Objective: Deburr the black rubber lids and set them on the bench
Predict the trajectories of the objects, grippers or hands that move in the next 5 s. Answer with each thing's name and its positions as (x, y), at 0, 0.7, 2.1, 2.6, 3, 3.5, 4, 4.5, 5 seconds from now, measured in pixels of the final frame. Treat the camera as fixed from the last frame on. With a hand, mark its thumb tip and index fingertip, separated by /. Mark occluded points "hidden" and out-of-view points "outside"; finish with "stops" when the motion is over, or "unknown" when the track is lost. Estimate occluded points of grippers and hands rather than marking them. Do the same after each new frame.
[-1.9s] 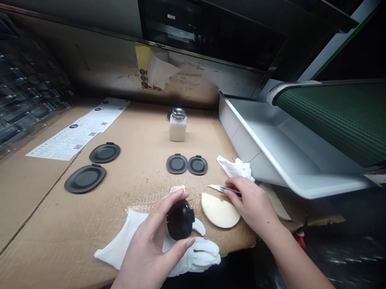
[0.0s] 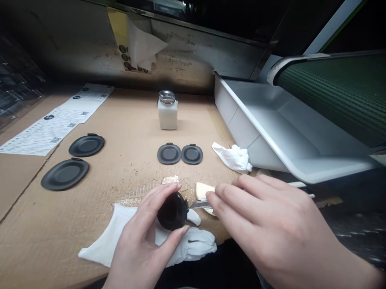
black rubber lid: (173, 210) (172, 211) (110, 158) (102, 160) (95, 162) stops
black rubber lid: hidden hidden hidden outside outside (177, 229) (148, 214) (150, 202) (147, 201)
metal utility knife: (250, 197) (252, 198) (225, 175) stops
cream half-round buffing pad: (208, 197) (208, 197) (208, 197) (208, 197) (208, 197) (215, 199) (206, 207) (202, 186) (184, 223)
left hand: (184, 220)/(178, 187) (182, 221)/(178, 191) (119, 153)/(119, 141) unknown
right hand: (229, 211)/(220, 212) (226, 212)/(220, 217) (321, 217)/(300, 207) outside outside (209, 215)/(199, 187) (208, 215)/(196, 199) (198, 184)/(186, 177) (180, 224)/(168, 220)

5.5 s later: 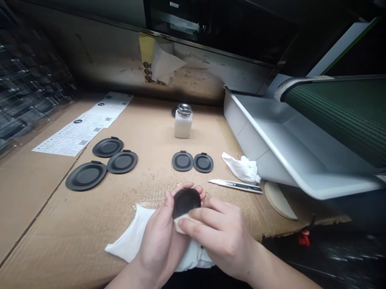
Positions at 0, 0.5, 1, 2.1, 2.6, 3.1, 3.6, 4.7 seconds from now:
black rubber lid: (186, 206) (185, 209) (192, 206) (161, 238) (155, 229) (149, 222) (174, 200) (168, 196)
metal utility knife: (236, 185) (236, 185) (236, 185) hidden hidden (230, 181) (203, 209) (199, 212)
cream half-round buffing pad: (191, 226) (204, 228) (202, 219) hidden hidden (236, 212) stops
left hand: (171, 189)/(191, 185) (170, 189)/(192, 186) (173, 190)/(195, 187) (164, 199)/(195, 194) unknown
right hand: (195, 228)/(183, 220) (207, 224)/(196, 223) (204, 221)/(194, 212) unknown

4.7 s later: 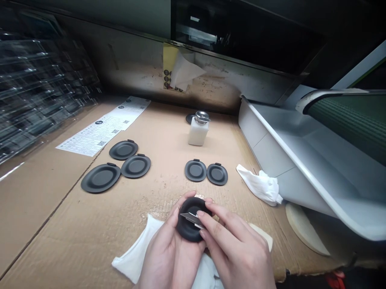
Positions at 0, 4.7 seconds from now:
black rubber lid: (194, 219) (209, 152)
metal utility knife: (212, 230) (262, 208)
left hand: (183, 207)/(193, 194) (214, 250)/(217, 216)
right hand: (210, 230)/(200, 214) (243, 264)/(242, 232)

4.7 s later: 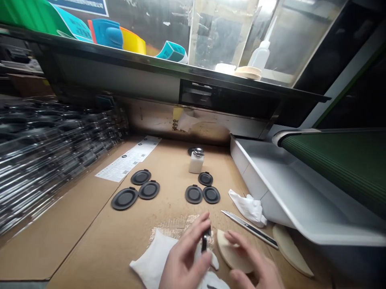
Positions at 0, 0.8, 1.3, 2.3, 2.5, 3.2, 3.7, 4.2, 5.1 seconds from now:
black rubber lid: (206, 239) (194, 232) (193, 232) (189, 235) (191, 233) (191, 231) (195, 234) stops
cream half-round buffing pad: (233, 251) (210, 226) (209, 223) (212, 240) (197, 253) (207, 245) (204, 247) (245, 227) (205, 229)
left hand: (201, 238)/(204, 219) (185, 216)/(197, 213) (184, 216)/(196, 213) (178, 219)/(192, 217) (180, 217)/(194, 214) (181, 216)/(194, 215) (188, 220)/(202, 217) (178, 216)/(200, 215) (177, 216)/(198, 214)
right hand: (228, 269)/(226, 238) (209, 228)/(201, 223) (210, 226)/(201, 220) (218, 246)/(206, 241) (201, 257)/(191, 249) (211, 247)/(202, 238) (202, 241)/(195, 246) (239, 220)/(241, 208) (206, 229)/(203, 219)

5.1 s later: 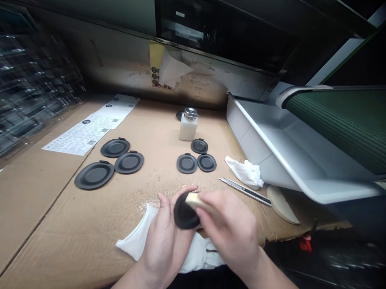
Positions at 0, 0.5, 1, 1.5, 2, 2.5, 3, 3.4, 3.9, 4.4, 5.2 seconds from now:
cream half-round buffing pad: (204, 206) (185, 218) (186, 205) (210, 212) (216, 211) (193, 195) (244, 202) (240, 209) (213, 201) (245, 202) (214, 216)
left hand: (166, 192)/(192, 187) (166, 191)/(195, 189) (167, 191)/(195, 190) (168, 190)/(197, 186) (168, 190)/(196, 187) (171, 195)/(198, 190) (168, 192)/(196, 186) (168, 191)/(197, 186) (179, 192)/(195, 189) (171, 191)/(194, 187) (165, 192)/(196, 187)
right hand: (205, 205)/(200, 195) (185, 222)/(177, 208) (185, 211)/(178, 201) (213, 216)/(205, 207) (211, 214)/(205, 205) (193, 192)/(191, 193) (239, 200)/(238, 191) (238, 213)/(235, 203) (217, 205)/(211, 197) (242, 202)/(242, 194) (220, 216)/(213, 207)

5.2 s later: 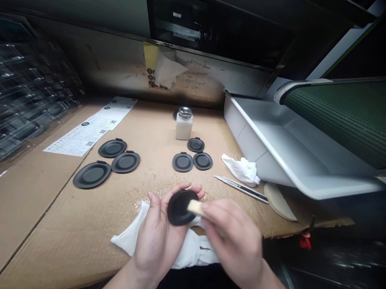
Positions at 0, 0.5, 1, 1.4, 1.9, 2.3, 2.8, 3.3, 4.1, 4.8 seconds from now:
cream half-round buffing pad: (203, 213) (180, 196) (204, 208) (198, 221) (238, 199) (232, 207) (192, 224) (229, 194) (226, 209) (226, 209)
left hand: (156, 190)/(188, 185) (157, 190)/(188, 185) (159, 188)/(188, 183) (158, 189)/(187, 185) (157, 188)/(191, 186) (162, 191)/(188, 185) (166, 190)/(188, 186) (167, 188)/(185, 185) (164, 193)/(179, 182) (179, 221)/(187, 191)
right hand: (210, 213)/(202, 204) (179, 215)/(168, 201) (205, 211)/(195, 202) (205, 220)/(195, 211) (238, 201)/(232, 191) (234, 212)/(226, 199) (200, 228)/(189, 218) (226, 199)/(214, 188) (233, 187)/(232, 181) (237, 188)/(232, 182)

